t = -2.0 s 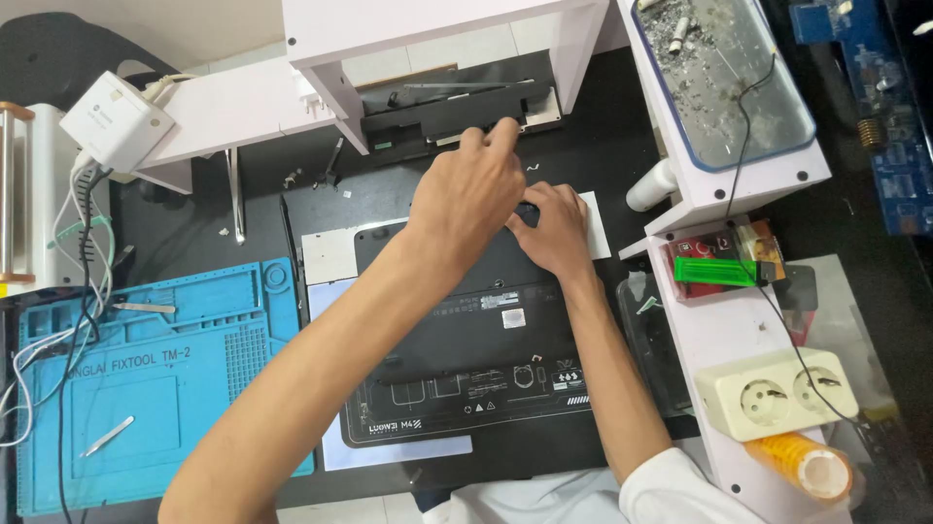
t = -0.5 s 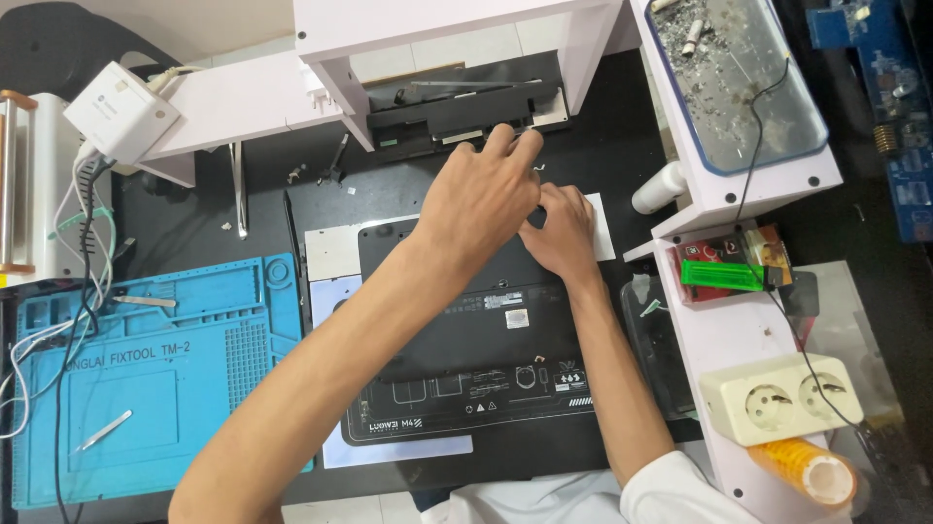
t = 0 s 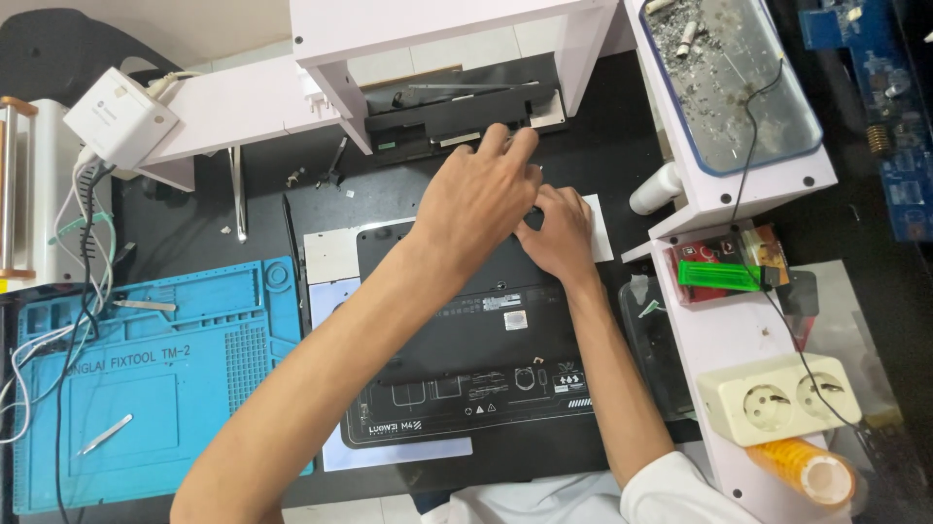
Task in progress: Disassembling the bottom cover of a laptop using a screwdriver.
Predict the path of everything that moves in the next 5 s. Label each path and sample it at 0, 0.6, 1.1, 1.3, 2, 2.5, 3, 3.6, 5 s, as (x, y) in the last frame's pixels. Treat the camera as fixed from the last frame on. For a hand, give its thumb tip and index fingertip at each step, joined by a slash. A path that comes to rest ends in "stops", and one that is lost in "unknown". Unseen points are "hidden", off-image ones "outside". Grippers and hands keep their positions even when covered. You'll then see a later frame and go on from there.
left hand: (506, 194)/(505, 188) (508, 200)/(506, 196) (489, 189)/(484, 193) (481, 191)/(484, 186) (496, 191)/(497, 183) (484, 182)/(483, 179) (484, 188)/(487, 173) (481, 196)/(481, 175) (466, 186)/(461, 188)
right hand: (507, 219)/(518, 207) (509, 218)/(520, 202) (508, 221)/(516, 203) (507, 221)/(516, 203) (498, 230)/(518, 207) (494, 229)/(515, 208) (498, 227)/(513, 207) (497, 228)/(514, 209) (497, 236)/(505, 207)

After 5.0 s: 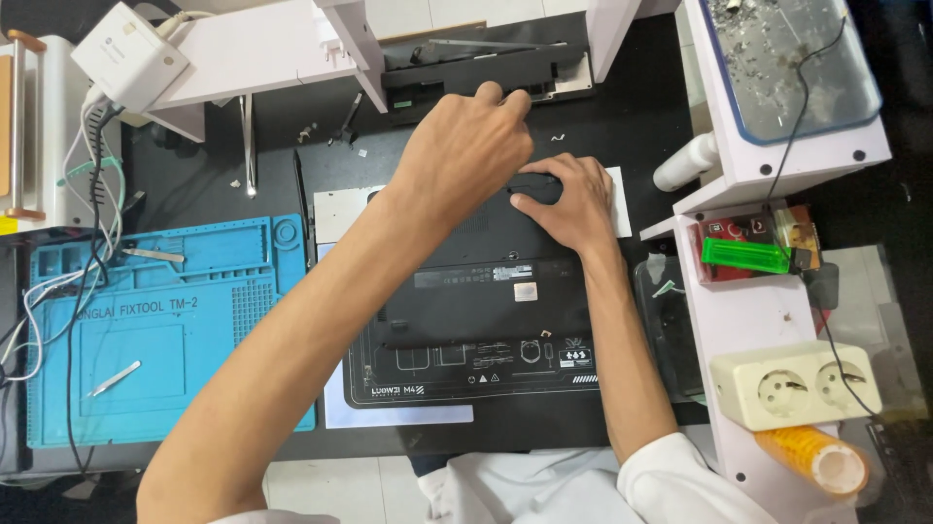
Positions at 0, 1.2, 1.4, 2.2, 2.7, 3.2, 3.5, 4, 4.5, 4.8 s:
black-handled screwdriver: hidden hidden hidden (503, 181) (482, 148) (380, 176) (249, 258) (245, 289) (253, 287) (271, 287)
left hand: (488, 146)/(482, 148) (511, 146)/(512, 138) (493, 138)/(488, 139) (486, 134)/(478, 141) (482, 135)/(469, 116) (356, 172)/(345, 180) (233, 285)/(254, 295) (235, 315)/(256, 319) (241, 312)/(260, 317) (256, 308)/(268, 311)
right hand: (514, 204)/(524, 175) (513, 204)/(531, 173) (513, 203)/(528, 175) (513, 202)/(525, 173) (512, 201)/(519, 172) (516, 188)/(513, 184) (431, 216)/(425, 206) (341, 249)/(338, 244) (352, 223)/(337, 223) (357, 224)/(346, 215)

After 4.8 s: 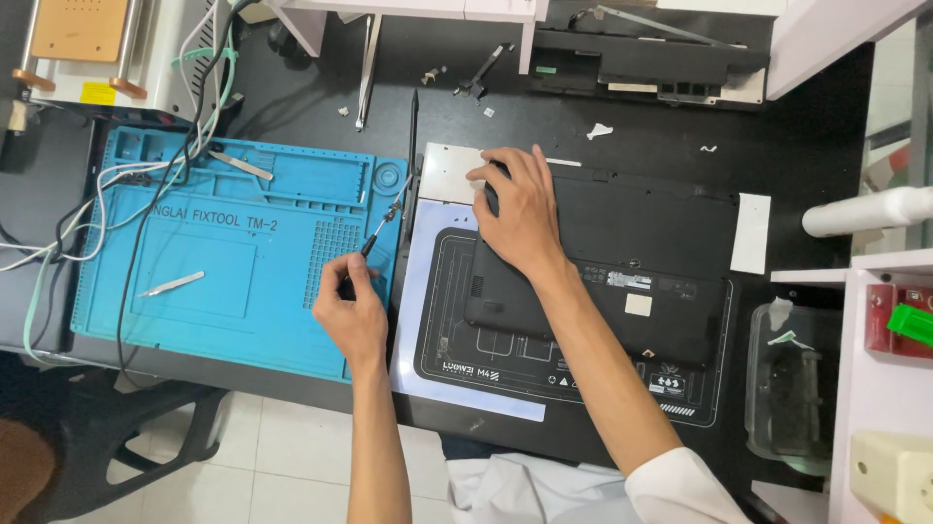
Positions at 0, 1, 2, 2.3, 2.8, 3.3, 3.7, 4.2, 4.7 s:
black-handled screwdriver: (373, 237) (410, 239) (501, 231) (567, 238) (599, 194) (603, 201) (604, 200) stops
left hand: (356, 256)/(363, 262) (382, 263)/(383, 266) (485, 262)/(494, 252) (529, 245)/(532, 243) (566, 177)/(559, 180) (575, 207)/(564, 195) (575, 202)/(564, 193) (581, 207)/(568, 196) (583, 207)/(571, 196)
right hand: (481, 195)/(472, 183) (530, 218)/(526, 193) (700, 278)/(728, 238) (714, 263)/(746, 227) (658, 210)/(657, 195) (655, 208)/(657, 198) (654, 210)/(658, 197) (643, 213)/(650, 196) (642, 215)/(650, 200)

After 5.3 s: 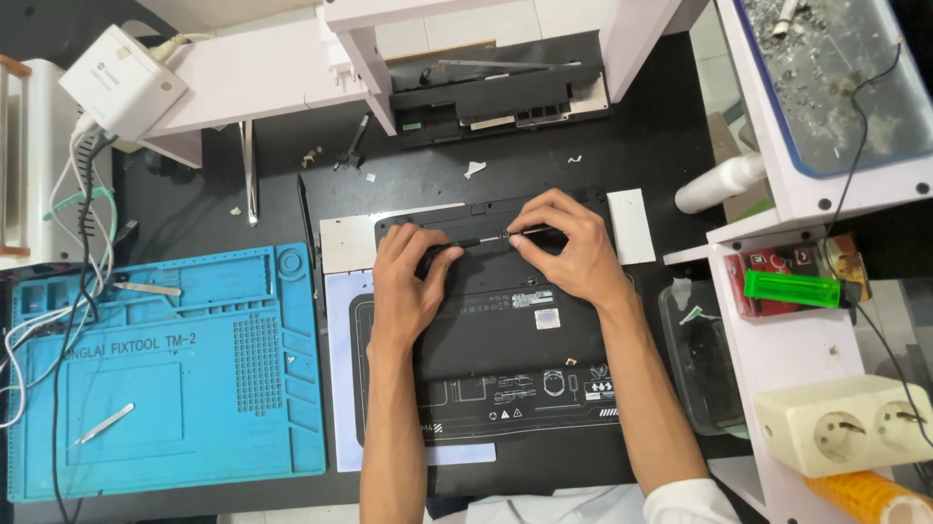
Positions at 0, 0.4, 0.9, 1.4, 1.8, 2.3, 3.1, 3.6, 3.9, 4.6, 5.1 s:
black-handled screwdriver: (483, 242) (482, 240) (486, 242) (485, 240) (487, 240) (484, 239) (481, 238) (470, 227) stops
left hand: (458, 249)/(445, 244) (458, 249)/(444, 242) (460, 248)/(447, 243) (461, 249)/(447, 241) (462, 250)/(448, 242) (460, 250)/(448, 242) (456, 248)/(442, 240) (439, 239)/(430, 238) (438, 239)/(429, 239) (442, 239)/(435, 242) (434, 237)/(427, 240)
right hand: (516, 241)/(516, 229) (516, 245)/(516, 229) (517, 243)/(516, 231) (517, 243)/(516, 231) (518, 242)/(515, 230) (516, 242)/(515, 229) (539, 210)/(542, 210) (561, 198)/(558, 194) (558, 197)/(555, 192) (544, 205)/(541, 202) (554, 199)/(549, 199)

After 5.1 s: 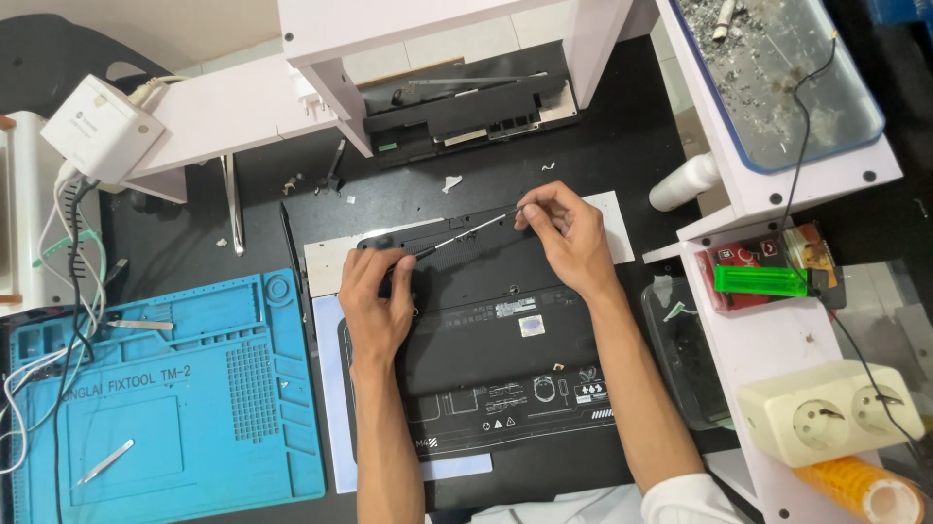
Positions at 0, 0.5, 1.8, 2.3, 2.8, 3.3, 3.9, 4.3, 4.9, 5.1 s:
black-handled screwdriver: (439, 245) (439, 246) (471, 195) (496, 200) hidden hidden hidden hidden hidden hidden
left hand: (410, 255)/(404, 259) (410, 258)/(404, 259) (465, 189)/(449, 184) (486, 194)/(453, 183) (496, 206)/(499, 192) (492, 197)/(489, 188) (505, 185)/(507, 169) (497, 201)/(491, 190) (504, 210)/(513, 198) (496, 197)/(491, 190)
right hand: (525, 208)/(522, 208) (522, 212)/(520, 210) (520, 223)/(515, 208) (519, 222)/(514, 210) (520, 223)/(517, 211) (520, 225)/(521, 212) (508, 235)/(518, 213) stops

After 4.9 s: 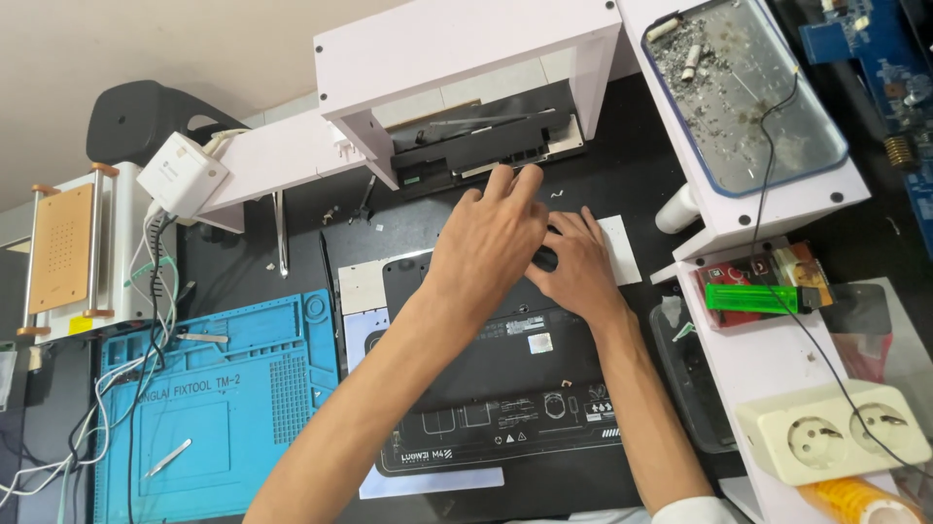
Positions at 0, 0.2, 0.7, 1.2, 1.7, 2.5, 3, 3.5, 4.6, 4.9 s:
left hand: (503, 239)/(511, 228) (498, 227)/(493, 220) (496, 229)/(496, 221) (492, 234)/(490, 231) (494, 230)/(489, 229) (497, 231)/(496, 225) (501, 231)/(500, 229) (473, 231)/(489, 204) (478, 237)/(495, 202) (482, 231)/(488, 213)

